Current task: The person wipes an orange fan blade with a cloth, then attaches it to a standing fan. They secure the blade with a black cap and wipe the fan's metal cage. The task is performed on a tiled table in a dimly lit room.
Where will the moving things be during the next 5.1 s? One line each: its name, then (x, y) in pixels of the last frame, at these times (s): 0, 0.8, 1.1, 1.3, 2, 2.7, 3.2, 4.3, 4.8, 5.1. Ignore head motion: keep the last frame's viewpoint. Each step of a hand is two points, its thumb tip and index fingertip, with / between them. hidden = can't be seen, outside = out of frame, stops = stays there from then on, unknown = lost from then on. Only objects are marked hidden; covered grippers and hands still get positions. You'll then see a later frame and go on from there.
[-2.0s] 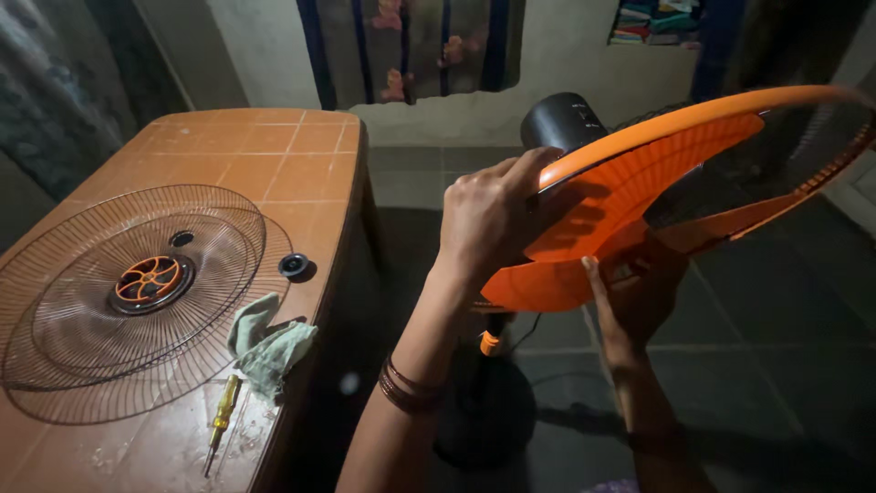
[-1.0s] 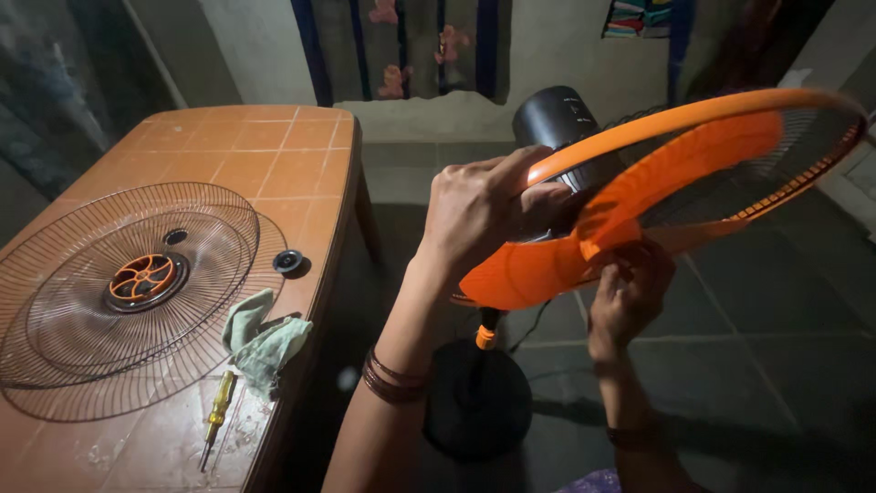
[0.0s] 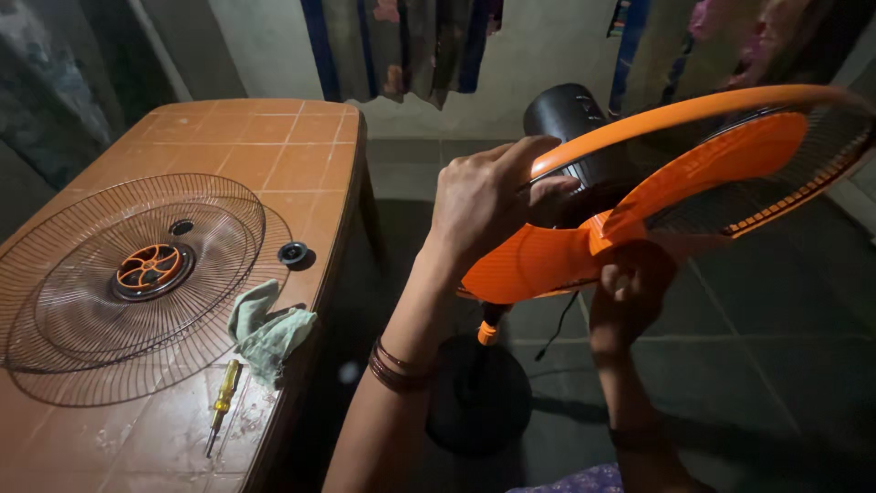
orange fan blade: (619, 237) (620, 232) (617, 229) (618, 227) (617, 228) (611, 238) (599, 245) stops
black blade cap: (292, 253) (292, 253) (292, 253) (292, 253) (292, 253) (292, 253) (292, 253) (293, 247) (331, 257) (351, 261)
left hand: (576, 185)/(548, 145) (576, 180)/(551, 143) (558, 179)/(536, 129) (537, 178)/(519, 129) (468, 200)/(465, 167) (412, 197)/(400, 164) (375, 228)/(341, 215) (316, 259)/(305, 252) (316, 262)/(313, 255) (355, 264)/(353, 258)
right hand: (613, 261)/(618, 254) (614, 248)/(629, 238) (607, 250)/(631, 239) (602, 253)/(631, 241) (592, 261)/(623, 250) (580, 254)/(643, 239) (550, 284)/(583, 267) (356, 292)/(340, 267) (355, 292)/(341, 266) (362, 283)/(348, 256)

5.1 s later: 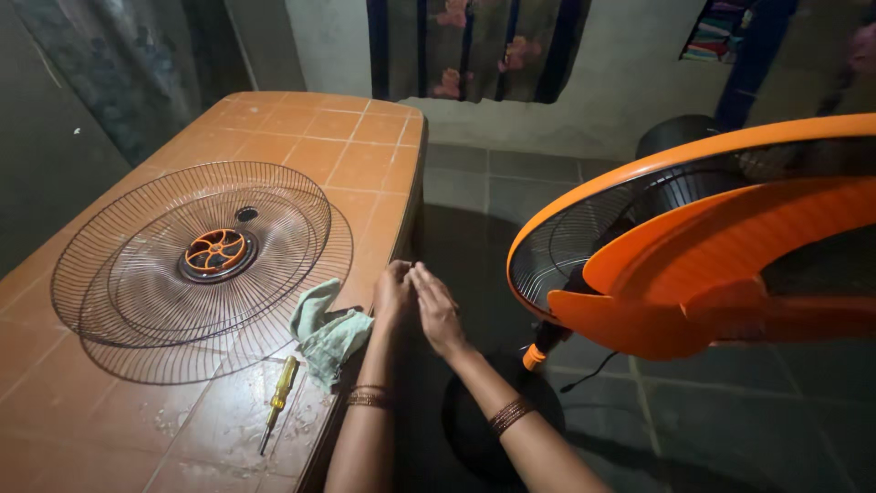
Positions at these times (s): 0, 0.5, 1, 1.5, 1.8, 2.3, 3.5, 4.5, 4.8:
black blade cap: (409, 271) (377, 248) (382, 254) (449, 279) (468, 285) hidden hidden hidden (443, 336)
light green cloth: (328, 333) (328, 333) (391, 310) (458, 275) (467, 269) (465, 277) (440, 302) (450, 309) (462, 323)
left hand: (408, 272)/(406, 266) (367, 251)/(368, 247) (371, 260)/(378, 254) (436, 272)/(435, 262) (450, 281)/(449, 267) (443, 309)/(445, 284) (419, 306)/(425, 293) (437, 324)/(435, 303) (437, 317)/(438, 302)
right hand: (420, 295)/(412, 267) (367, 328)/(364, 314) (388, 316)/(404, 297) (456, 318)/(462, 282) (460, 305)/(469, 268) (465, 303)/(477, 279) (447, 331)/(444, 301) (457, 320)/(443, 305) (471, 311)/(467, 287)

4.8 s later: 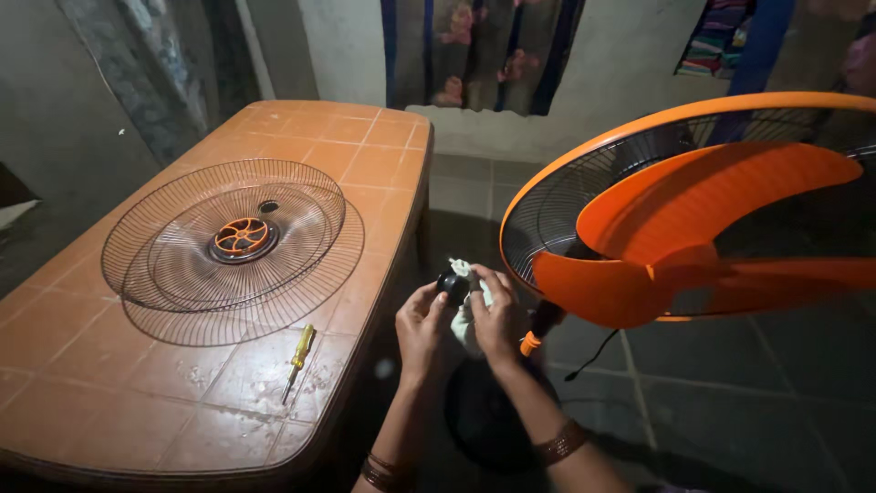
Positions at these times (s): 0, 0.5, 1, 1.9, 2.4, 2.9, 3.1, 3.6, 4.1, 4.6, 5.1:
black blade cap: (452, 286) (453, 289) (433, 277) (434, 278) (442, 285) (451, 293) (454, 296) (452, 285) (438, 290) (442, 287) (446, 285)
light green cloth: (468, 299) (469, 283) (457, 282) (462, 281) (454, 276) (458, 284) (464, 292) (474, 310) (460, 297) (454, 286) (458, 285)
left hand: (445, 292)/(447, 279) (439, 286)/(447, 290) (425, 284)/(431, 289) (430, 285)/(436, 290) (444, 294)/(444, 288) (445, 304)/(447, 301) (449, 302)/(450, 295) (440, 293)/(434, 283) (437, 295)/(436, 278) (445, 296)/(447, 277) (434, 287)/(442, 271)
right hand: (476, 289)/(473, 266) (474, 284)/(464, 263) (467, 304)/(460, 285) (473, 298)/(464, 281) (455, 298)/(448, 276) (459, 303)/(453, 287) (467, 285)/(463, 273) (469, 292)/(481, 277) (463, 310)/(465, 288) (469, 306)/(460, 285) (476, 300)/(464, 281)

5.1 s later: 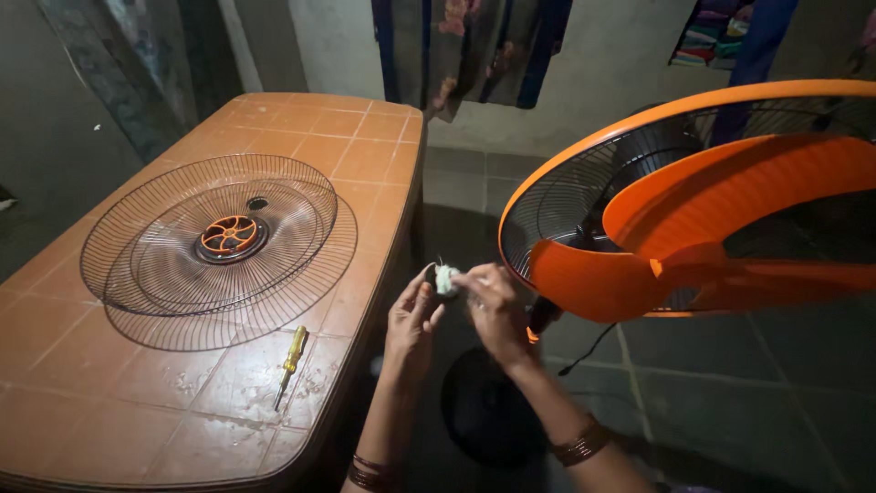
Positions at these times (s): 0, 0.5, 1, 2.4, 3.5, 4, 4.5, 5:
black blade cap: (437, 281) (437, 281) (437, 282) (448, 301) (393, 273) (357, 280) (417, 285) (457, 282)
light green cloth: (449, 281) (450, 282) (467, 275) (449, 283) (409, 289) (312, 302) (338, 301) (338, 301)
left hand: (425, 283)/(432, 266) (424, 287)/(434, 272) (418, 286)/(432, 273) (443, 299)/(445, 284) (384, 288)/(376, 270) (335, 293)/(325, 269) (393, 294)/(399, 272) (444, 298)/(445, 293)
right hand: (468, 296)/(455, 277) (456, 306)/(443, 286) (482, 297)/(470, 274) (452, 283)/(447, 270) (395, 277)/(397, 259) (382, 293)/(378, 278) (442, 301)/(427, 283) (474, 288)/(475, 268)

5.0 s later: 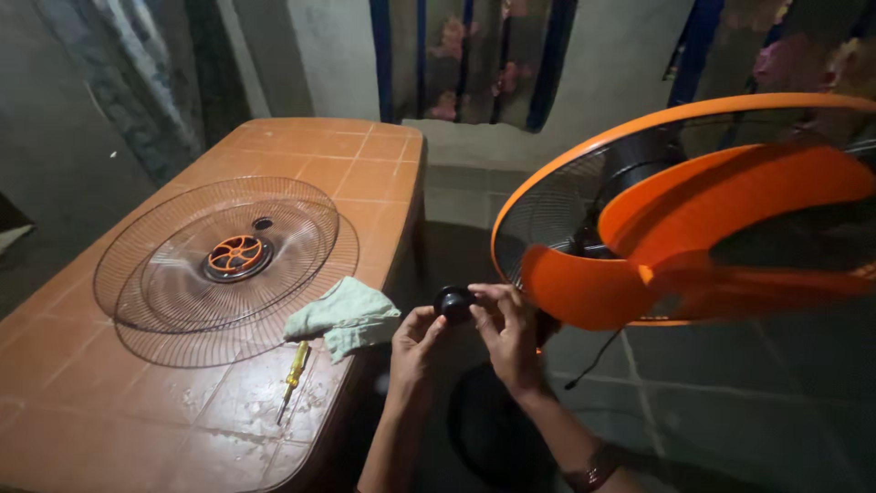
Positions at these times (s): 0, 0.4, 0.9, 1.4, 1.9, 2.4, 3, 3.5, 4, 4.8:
orange fan blade: (676, 271) (676, 271) (676, 271) (674, 284) (660, 282) (662, 272) (661, 268) (658, 267) (655, 264) (660, 259)
black blade cap: (456, 303) (495, 313) (641, 312) (667, 323) (653, 332) (675, 316) (661, 293) (651, 280) (648, 280) (656, 274)
black and orange standing fan: (673, 215) (673, 215) (673, 215) (669, 227) (658, 223) (654, 219) (651, 219) (654, 220) stops
left hand: (444, 319)/(445, 313) (485, 326)/(486, 319) (525, 274)/(509, 242) (594, 301)/(580, 263) (623, 285)/(596, 260) (630, 261)/(614, 240) (637, 270)/(617, 245) (622, 276)/(618, 254) (612, 283)/(605, 268) (624, 279)/(612, 256)
right hand: (472, 308)/(473, 289) (500, 332)/(501, 299) (626, 320)/(656, 306) (656, 329)/(679, 317) (660, 335)/(664, 320) (665, 324)/(687, 313) (654, 306)/(675, 293) (645, 295)/(660, 285) (635, 280)/(663, 291) (643, 289)/(651, 275)

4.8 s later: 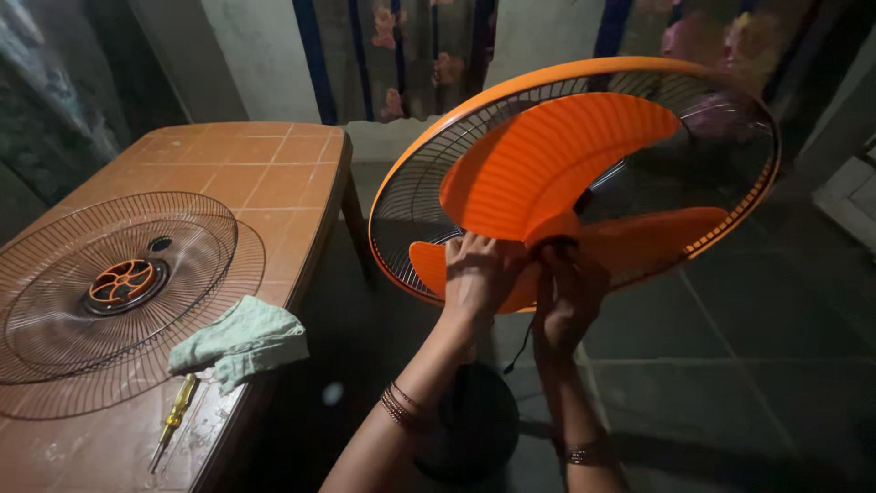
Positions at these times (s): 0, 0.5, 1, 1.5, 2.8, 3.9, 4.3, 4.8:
left hand: (527, 258)/(515, 235) (531, 262)/(525, 245) (532, 253)/(524, 239) (528, 257)/(520, 246) (533, 260)/(520, 238) (520, 268)/(504, 263) (520, 116)/(491, 70) (523, 119)/(504, 103)
right hand: (546, 266)/(550, 251) (549, 264)/(560, 254) (551, 264)/(571, 258) (545, 266)/(566, 251) (572, 252)/(562, 267) (543, 263)/(570, 250) (538, 267)/(562, 255) (551, 262)/(575, 248)

